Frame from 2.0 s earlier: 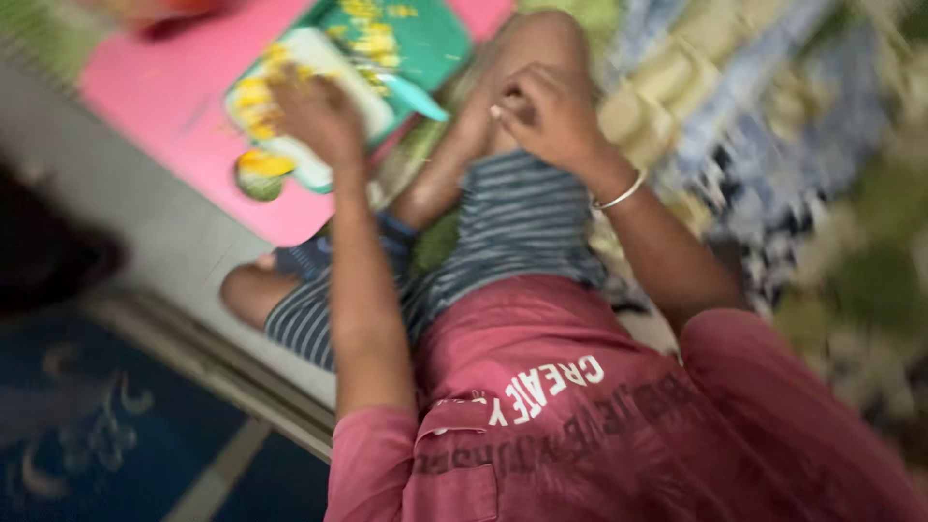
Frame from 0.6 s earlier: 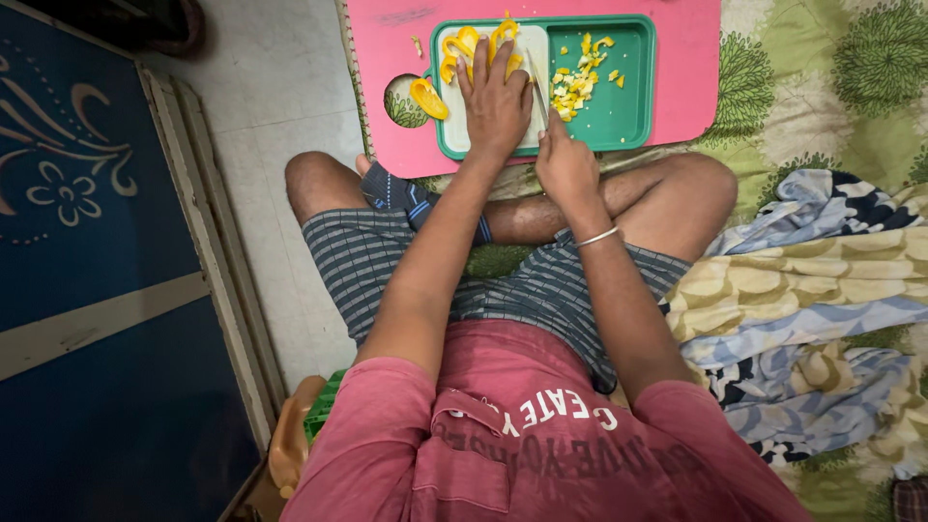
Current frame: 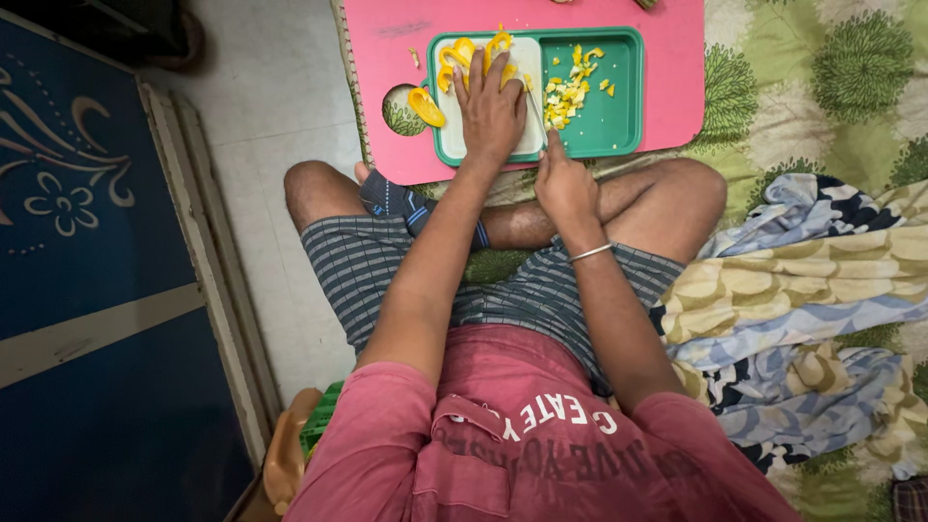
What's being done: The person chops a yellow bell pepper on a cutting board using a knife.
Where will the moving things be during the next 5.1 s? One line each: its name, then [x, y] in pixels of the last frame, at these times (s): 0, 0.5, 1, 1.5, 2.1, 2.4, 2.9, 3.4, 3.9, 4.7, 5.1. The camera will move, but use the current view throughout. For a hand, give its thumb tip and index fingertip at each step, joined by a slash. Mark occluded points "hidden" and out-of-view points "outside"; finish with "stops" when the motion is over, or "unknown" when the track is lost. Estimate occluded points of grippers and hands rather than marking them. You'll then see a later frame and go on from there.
right hand: [542, 156]/[551, 129] [538, 152]/[549, 125] [546, 143]/[552, 138] [541, 138]/[545, 142] [542, 152]/[550, 162] [539, 140]/[550, 150] [555, 142]/[564, 154] [545, 143]/[550, 151] [543, 144]/[551, 153] [541, 143]/[551, 154] [543, 148]/[553, 163]

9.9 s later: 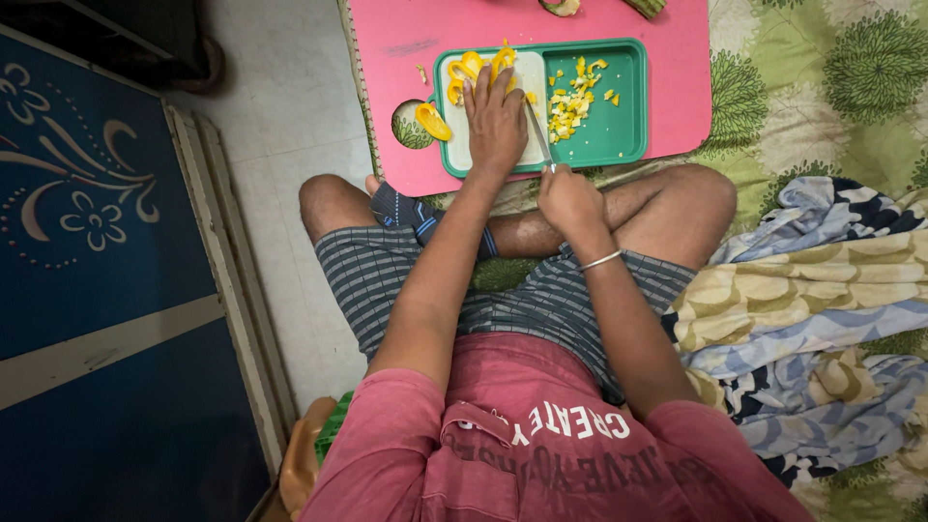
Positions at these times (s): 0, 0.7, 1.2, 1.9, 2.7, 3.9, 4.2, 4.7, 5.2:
knife with teal handle: [547, 154] [546, 151] [550, 140] [549, 144] [563, 134] [541, 140] [540, 140] [546, 155] [544, 141]
left hand: [520, 103]/[519, 95] [522, 113]/[523, 100] [520, 115]/[519, 92] [510, 111]/[509, 74] [517, 107]/[508, 92] [521, 105]/[519, 99] stops
right hand: [546, 169]/[558, 182] [544, 163]/[557, 176] [549, 155]/[560, 169] [549, 159]/[559, 170] [560, 147]/[569, 159] [540, 152]/[552, 165] [538, 153]/[549, 167] [543, 166]/[554, 180] [543, 156]/[554, 169]

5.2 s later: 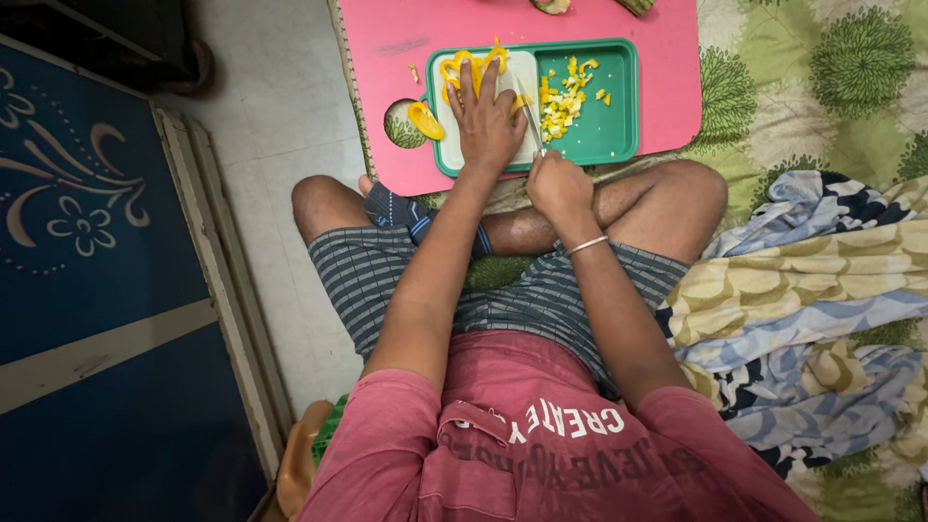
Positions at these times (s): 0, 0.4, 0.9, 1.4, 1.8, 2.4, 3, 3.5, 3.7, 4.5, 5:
knife with teal handle: [538, 139] [540, 135] [556, 122] [553, 124] [554, 126] [553, 123] [537, 128] [537, 134] [537, 142] [550, 141] [536, 145]
right hand: [537, 154]/[548, 167] [539, 149]/[549, 163] [561, 131]/[545, 149] [557, 132]/[543, 150] [557, 132]/[544, 149] [555, 133]/[544, 149] [537, 147]/[540, 160] [536, 154]/[544, 165] [538, 160]/[545, 174] [550, 158]/[554, 171] [540, 164]/[547, 174]

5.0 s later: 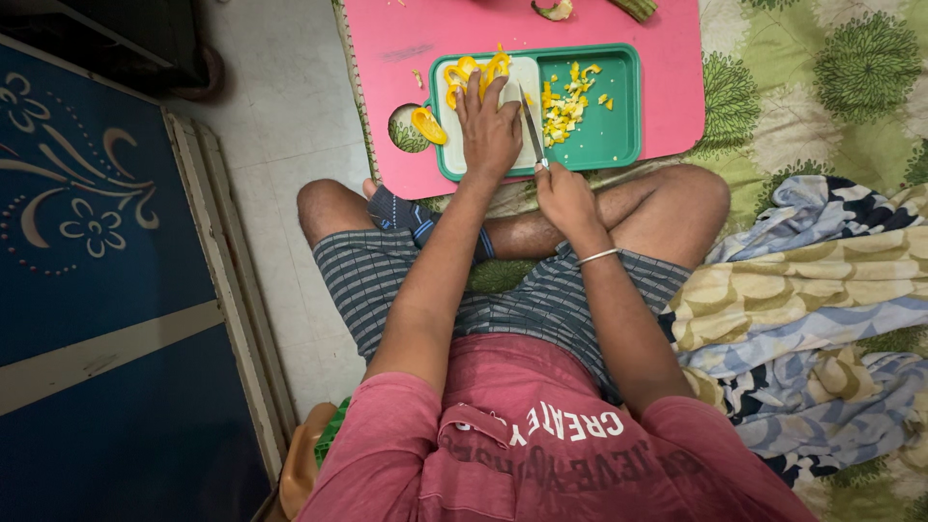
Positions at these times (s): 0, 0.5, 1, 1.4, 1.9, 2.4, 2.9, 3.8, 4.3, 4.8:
knife with teal handle: [536, 148] [535, 147] [537, 155] [537, 154] [546, 142] [540, 140] [534, 144] [551, 143] [554, 138] [553, 133]
right hand: [540, 166]/[548, 177] [534, 164]/[543, 179] [535, 172]/[547, 185] [537, 168]/[548, 183] [544, 155]/[553, 165] [539, 155]/[547, 166] [535, 161]/[546, 174] [549, 160]/[560, 172] [551, 151]/[561, 158] [550, 147]/[562, 148]

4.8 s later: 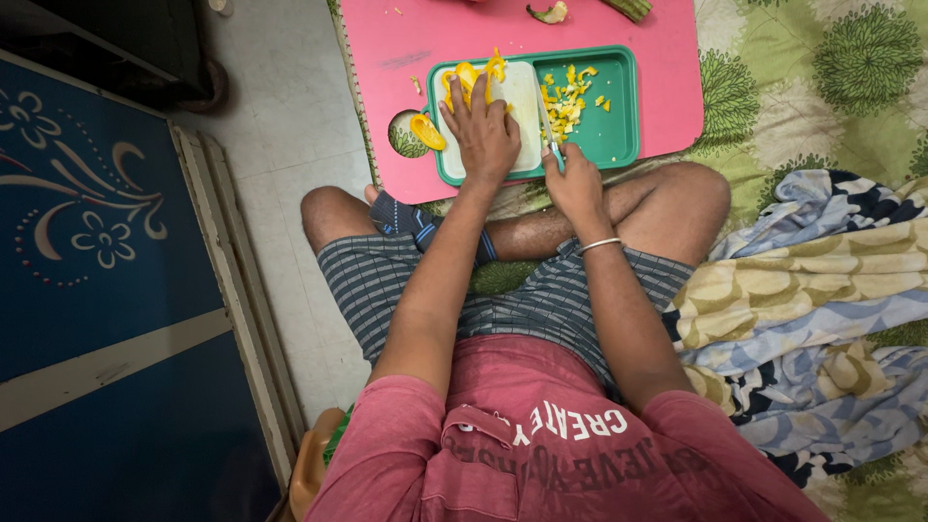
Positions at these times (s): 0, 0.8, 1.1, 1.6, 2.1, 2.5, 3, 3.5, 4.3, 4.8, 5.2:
knife with teal handle: [550, 135] [532, 141] [533, 143] [538, 160] [552, 140] [532, 145] [530, 150] [531, 148] [529, 150] [544, 144] [538, 145]
right hand: [546, 149]/[559, 150] [533, 157]/[545, 168] [533, 159]/[543, 169] [539, 176]/[550, 188] [549, 152]/[557, 162] [534, 161]/[544, 169] [532, 163]/[544, 175] [531, 165]/[544, 179] [530, 164]/[541, 179] [542, 160]/[553, 173] [537, 160]/[549, 173]

